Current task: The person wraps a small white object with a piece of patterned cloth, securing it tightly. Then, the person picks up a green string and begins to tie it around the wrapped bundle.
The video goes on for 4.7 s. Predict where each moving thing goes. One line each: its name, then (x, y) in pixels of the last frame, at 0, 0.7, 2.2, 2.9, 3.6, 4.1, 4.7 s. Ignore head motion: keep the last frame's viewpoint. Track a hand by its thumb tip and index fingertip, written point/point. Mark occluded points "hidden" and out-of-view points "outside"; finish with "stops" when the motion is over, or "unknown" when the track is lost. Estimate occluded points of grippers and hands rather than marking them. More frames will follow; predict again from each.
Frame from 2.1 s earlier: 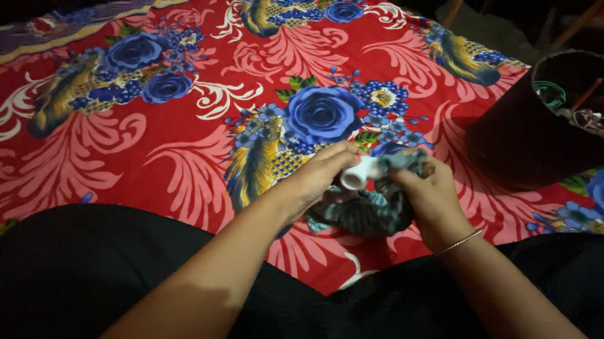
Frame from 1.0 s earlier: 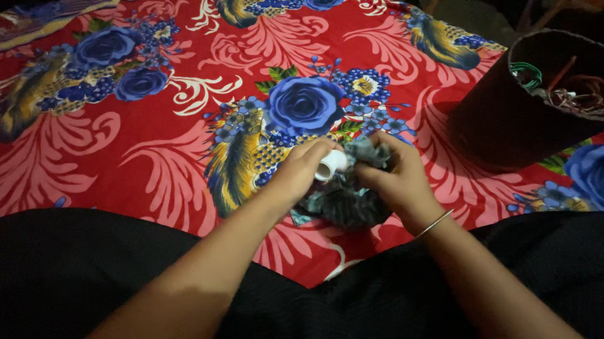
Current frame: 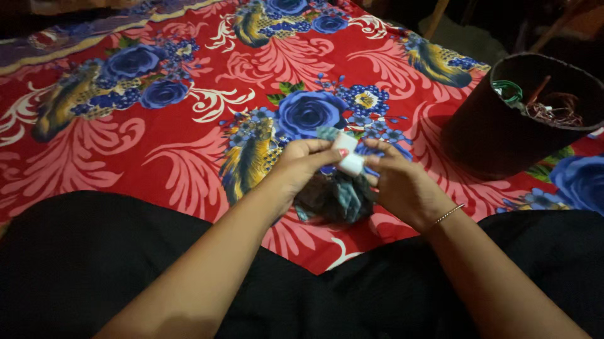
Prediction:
white plastic pipe elbow: (346, 153) (263, 96) (327, 146) (320, 157) (325, 157) (314, 158) (326, 152)
teal and grey patterned cloth: (335, 191) (397, 148) (369, 199) (350, 213) (350, 219) (335, 229) (346, 224)
left hand: (343, 151)/(347, 149) (252, 97)/(256, 98) (329, 136)/(336, 147) (320, 143)/(333, 151) (322, 148)/(331, 149) (316, 146)/(322, 150) (320, 136)/(330, 147)
right hand: (373, 158)/(359, 147) (442, 148)/(432, 146) (355, 157)/(337, 152) (341, 175)/(331, 175) (342, 176)/(337, 173) (320, 199)/(317, 175) (344, 180)/(338, 164)

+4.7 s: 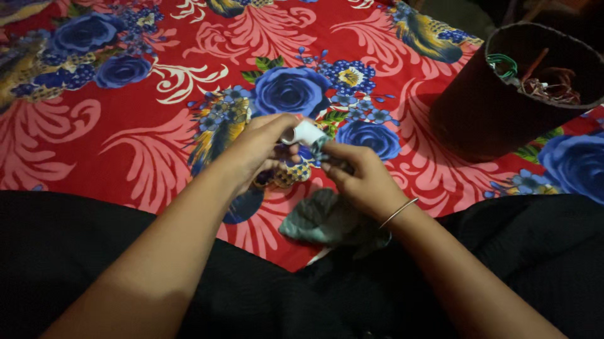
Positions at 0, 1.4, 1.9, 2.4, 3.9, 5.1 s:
white plastic pipe elbow: (304, 134) (287, 117) (304, 122) (302, 126) (305, 138) (286, 116)
teal and grey patterned cloth: (326, 212) (305, 202) (314, 219) (319, 214) (318, 217) (293, 185)
left hand: (296, 115)/(308, 128) (283, 107)/(299, 107) (299, 111)/(314, 112) (300, 107)/(313, 123) (314, 138)/(315, 144) (271, 85)/(303, 109)
right hand: (322, 164)/(316, 147) (304, 155)/(291, 145) (315, 166)/(305, 151) (324, 159)/(313, 137) (332, 175)/(322, 165) (304, 79)/(289, 96)

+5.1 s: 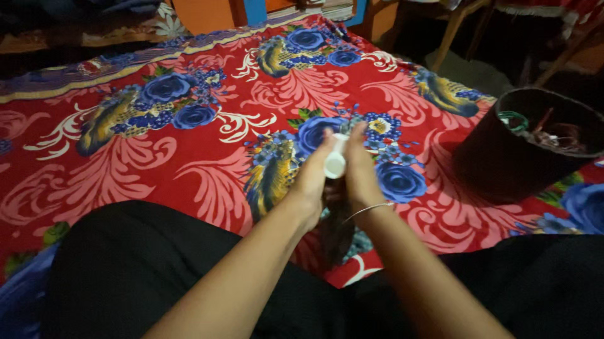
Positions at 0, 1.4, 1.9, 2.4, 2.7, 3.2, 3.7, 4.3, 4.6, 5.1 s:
white plastic pipe elbow: (336, 156) hidden (352, 154) (347, 170) (348, 174) (350, 181) (352, 188) (376, 177) (375, 179) (373, 184)
teal and grey patterned cloth: (340, 212) (328, 180) (364, 187) (359, 199) (367, 210) (356, 210) (351, 208) (366, 211) (355, 208) (368, 211)
left hand: (326, 133)/(349, 151) (319, 138)/(338, 162) (362, 148)/(352, 148) (363, 161)/(361, 171) (374, 174)/(364, 172) (364, 167)/(357, 177) (359, 185)/(361, 173) (358, 179)/(363, 177) (357, 176)/(364, 176) (371, 181)/(367, 178)
right hand: (353, 130)/(338, 141) (337, 177)/(334, 160) (381, 169)/(390, 157) (376, 171)/(376, 155) (389, 167)/(374, 175) (366, 173)/(366, 167) (367, 177)/(360, 165) (397, 170)/(379, 173) (371, 178)/(367, 160) (386, 167)/(375, 179)

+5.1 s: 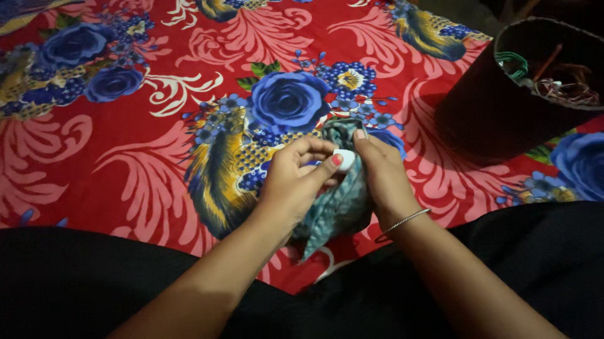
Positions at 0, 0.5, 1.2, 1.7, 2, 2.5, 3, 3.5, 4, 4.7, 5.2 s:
white plastic pipe elbow: (343, 160) (344, 155) (345, 149) (336, 163) (340, 171) (336, 153) (336, 151) (336, 148) (336, 149) (337, 151) (340, 153)
teal and grey patterned cloth: (338, 193) (326, 208) (345, 202) (332, 202) (334, 204) (331, 199) (323, 205) (334, 198) (324, 206) (338, 199) (321, 209)
left hand: (340, 158)/(335, 152) (336, 153)/(342, 178) (328, 150)/(325, 146) (323, 151)/(329, 164) (333, 152)/(338, 157) (336, 153)/(338, 160) (319, 153)/(327, 155) (315, 132)/(324, 140) (330, 163)/(337, 158) (342, 164)/(328, 122) (325, 155)/(320, 154)
right hand: (360, 135)/(346, 151) (349, 147)/(345, 165) (364, 143)/(345, 153) (342, 153)/(336, 143) (350, 151)/(337, 145) (351, 135)/(333, 144) (332, 155)/(322, 129) (356, 133)/(330, 141) (333, 152)/(330, 125) (354, 144)/(334, 150) (326, 162)/(322, 128)

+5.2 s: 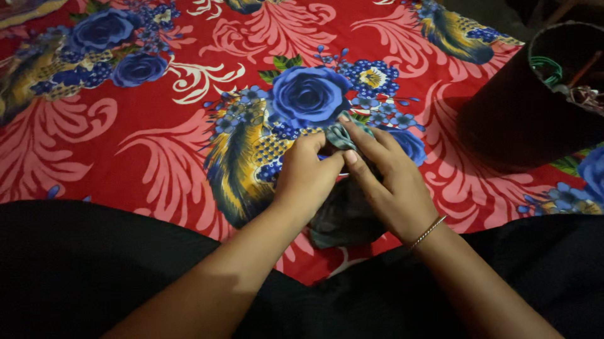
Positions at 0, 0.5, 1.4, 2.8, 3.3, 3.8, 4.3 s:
white plastic pipe elbow: (365, 148) (367, 151) (364, 154) (372, 151) (377, 156) (371, 153) (366, 150)
teal and grey patterned cloth: (343, 202) (357, 192) (360, 197) (371, 197) (371, 188) (356, 205) (368, 196)
left hand: (350, 150)/(344, 149) (366, 160)/(366, 157) (360, 144)/(365, 159) (374, 165)/(367, 159) (376, 165)/(368, 168) (358, 156)/(360, 155) (361, 153)/(357, 152)
right hand: (352, 155)/(350, 122) (389, 137)/(361, 143) (380, 136)/(358, 149) (386, 139)/(380, 134) (393, 136)/(372, 150) (360, 153)/(351, 125) (384, 134)/(364, 145)

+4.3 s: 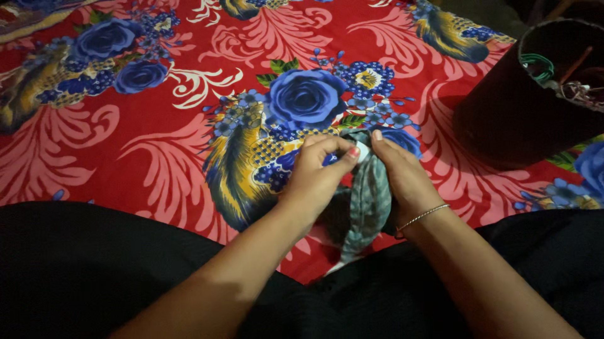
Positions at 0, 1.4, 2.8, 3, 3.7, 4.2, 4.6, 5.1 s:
white plastic pipe elbow: (361, 152) (364, 158) hidden hidden (365, 161) (357, 123) (282, 118) (215, 81)
teal and grey patterned cloth: (363, 198) (362, 206) (350, 211) (360, 213) (360, 209) (365, 214) (367, 201) (386, 216)
left hand: (355, 155)/(352, 154) (368, 161)/(363, 171) (349, 156)/(346, 154) (360, 163)/(358, 158) (351, 152)/(360, 163) (328, 117)/(337, 121) (279, 104)/(277, 117) (207, 74)/(199, 72)
right hand: (378, 135)/(359, 147) (377, 141)/(368, 165) (348, 150)/(352, 123) (369, 143)/(369, 151) (385, 131)/(369, 163) (365, 158)/(348, 180) (370, 172)/(385, 158) (359, 188)/(362, 118)

